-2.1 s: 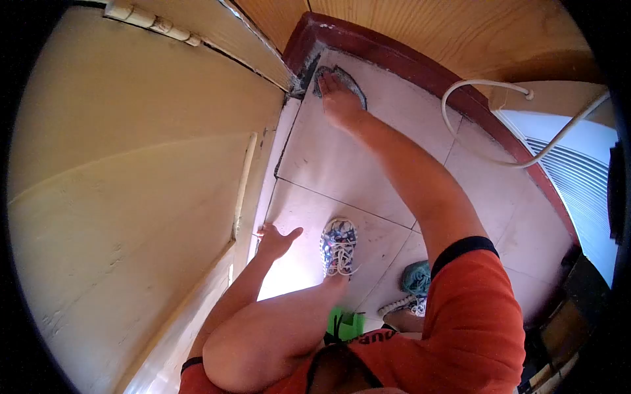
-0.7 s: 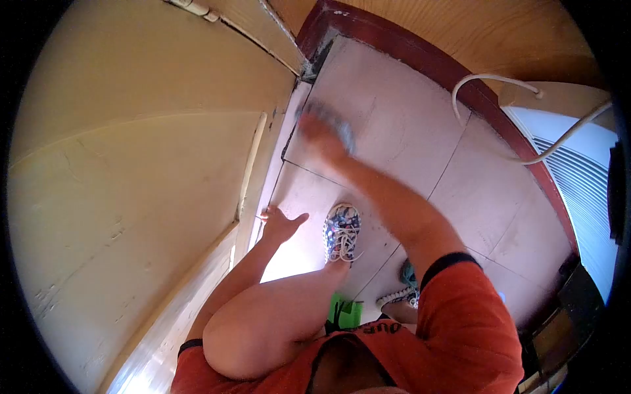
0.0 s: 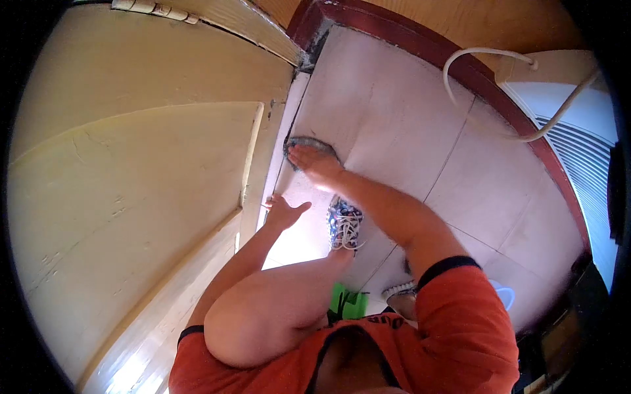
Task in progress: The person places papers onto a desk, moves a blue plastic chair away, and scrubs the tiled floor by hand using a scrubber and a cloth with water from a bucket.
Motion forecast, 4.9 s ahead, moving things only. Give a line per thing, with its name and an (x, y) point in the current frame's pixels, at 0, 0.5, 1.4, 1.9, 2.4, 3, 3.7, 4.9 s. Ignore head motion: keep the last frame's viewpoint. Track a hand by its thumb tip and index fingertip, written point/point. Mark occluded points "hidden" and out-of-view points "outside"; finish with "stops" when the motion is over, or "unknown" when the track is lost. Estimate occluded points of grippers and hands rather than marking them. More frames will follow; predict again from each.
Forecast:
gray mesh scrubber: (310, 151) (473, 108) (386, 175) (434, 213) (459, 209) (447, 178) (526, 201) (462, 157)
left hand: (309, 205)/(272, 194) (308, 204)/(272, 196) (306, 205)/(271, 192) (307, 209)/(283, 194) (317, 211)/(298, 193) (315, 213)/(299, 194) (302, 218)/(286, 201) (314, 215)/(295, 199)
right hand: (306, 160)/(293, 146) (453, 110)/(456, 90) (388, 184)/(382, 165) (431, 222)/(430, 204) (450, 219)/(456, 204) (441, 188)/(445, 170) (515, 188)/(518, 178) (452, 163)/(457, 146)

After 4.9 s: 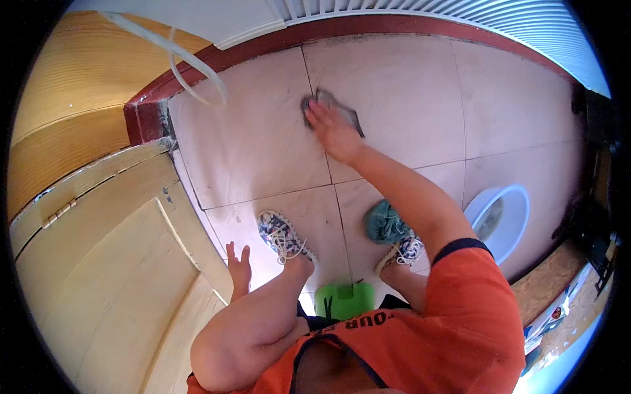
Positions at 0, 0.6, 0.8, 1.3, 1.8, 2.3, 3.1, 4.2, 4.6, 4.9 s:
gray mesh scrubber: (330, 108) (350, 71) (346, 106) (352, 63) (321, 79) (329, 62) (427, 59) (454, 57) (418, 57) (334, 61)
left hand: (246, 248)/(230, 243) (250, 251)/(234, 246) (249, 250)/(233, 244) (250, 252)/(234, 247) (252, 255)/(236, 251) (253, 255)/(237, 251) (247, 261)/(232, 257) (247, 256)/(230, 251) unknown
right hand: (324, 122)/(317, 104) (332, 93)/(327, 74) (341, 112)/(330, 95) (336, 78)/(330, 62) (314, 89)/(309, 71) (322, 77)/(317, 59) (421, 59)/(423, 43) (432, 51)/(437, 40) (394, 51)/(394, 39) (327, 67)/(323, 53)

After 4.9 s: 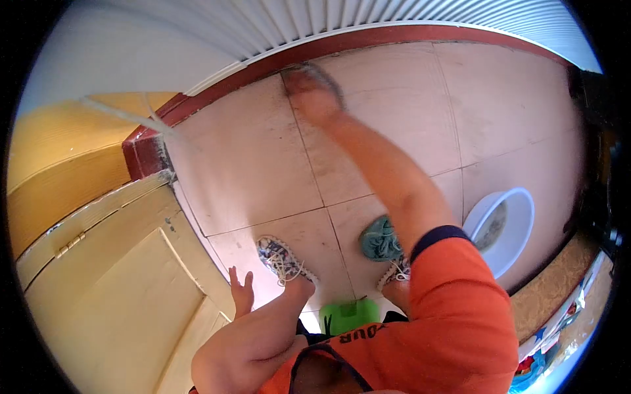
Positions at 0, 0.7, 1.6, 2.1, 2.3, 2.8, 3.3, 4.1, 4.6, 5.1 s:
gray mesh scrubber: (314, 84) (364, 68) (358, 68) (385, 65) (327, 82) (367, 90) (321, 88) (340, 145) (324, 205) (318, 114)
right hand: (307, 91)/(303, 77) (342, 71)/(340, 59) (332, 79)/(328, 64) (364, 64)/(362, 54) (306, 89)/(306, 75) (349, 102)/(344, 84) (305, 110)/(295, 93) (328, 156)/(314, 141) (318, 222)/(303, 211) (311, 129)/(305, 114)

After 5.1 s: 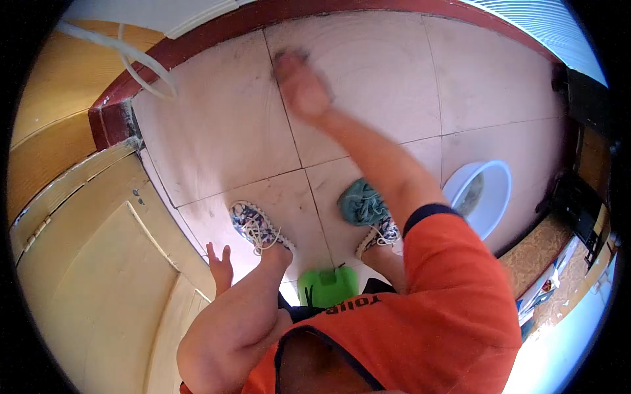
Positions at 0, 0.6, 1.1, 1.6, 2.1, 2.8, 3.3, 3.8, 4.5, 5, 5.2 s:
gray mesh scrubber: (299, 72) (292, 196) stops
teal green cloth: (362, 203) (351, 180) (209, 181) (204, 104) (192, 177) (324, 38) (273, 117) (393, 35) (397, 153) (428, 101) (309, 146)
left hand: (227, 248)/(210, 243) (230, 247)/(211, 243) (226, 248)/(208, 246) (219, 245)/(202, 245) (228, 242)/(204, 240) (230, 243)/(205, 241) (229, 241)/(204, 240) (227, 259)/(212, 258) (235, 249)/(223, 246) stops
right hand: (293, 85)/(288, 69) (377, 155)/(360, 145) (219, 196)/(201, 191) (212, 83)/(191, 75) (214, 189)/(198, 181) (319, 41)/(318, 22) (268, 142)/(257, 123) (389, 31)/(389, 18) (386, 155)/(397, 141) (407, 98)/(415, 89) (296, 164)/(289, 151)

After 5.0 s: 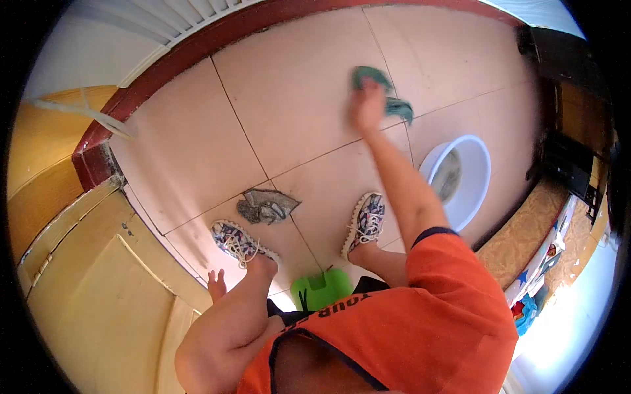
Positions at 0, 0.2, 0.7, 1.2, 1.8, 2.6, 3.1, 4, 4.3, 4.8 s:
gray mesh scrubber: (267, 206) (267, 206) (267, 206) (267, 206) (267, 206) (267, 206) (267, 206) (412, 191) (445, 187) (299, 148)
teal green cloth: (380, 91) (266, 158) (340, 132) (432, 97) (234, 101) (241, 179) (341, 178) stops
left hand: (221, 269)/(213, 267) (221, 266)/(212, 263) (219, 265)/(213, 262) (237, 264)/(226, 266) (216, 268)/(202, 267) (220, 265)/(206, 266) (223, 270)/(210, 271) (231, 301)/(213, 296) (231, 301)/(212, 297) (223, 264)/(205, 260)
right hand: (358, 92)/(364, 81) (259, 177)/(251, 166) (326, 149)/(326, 133) (423, 95)/(444, 95) (238, 130)/(225, 114) (262, 192)/(241, 189) (289, 232)/(268, 223) (423, 193)/(426, 182) (444, 193)/(448, 184) (305, 163)/(279, 147)

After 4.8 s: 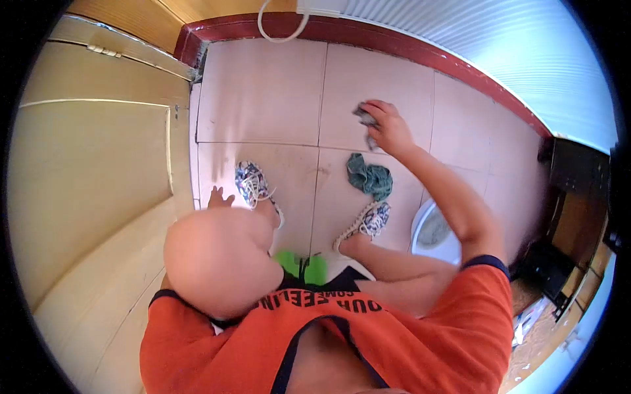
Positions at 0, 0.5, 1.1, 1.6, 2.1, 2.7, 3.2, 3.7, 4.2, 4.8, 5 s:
gray mesh scrubber: (368, 122) (332, 71) (331, 81) (332, 85) (335, 58) (335, 81) (336, 63) (332, 85) (336, 62) (333, 73) (330, 78)
right hand: (373, 127)/(366, 107) (325, 78)/(321, 61) (329, 87)/(326, 73) (331, 89)/(325, 75) (331, 67)/(326, 56) (330, 85)/(325, 74) (332, 69)/(326, 56) (329, 84)/(323, 73) (331, 71)/(328, 62) (332, 76)/(324, 67) (332, 80)/(326, 69)

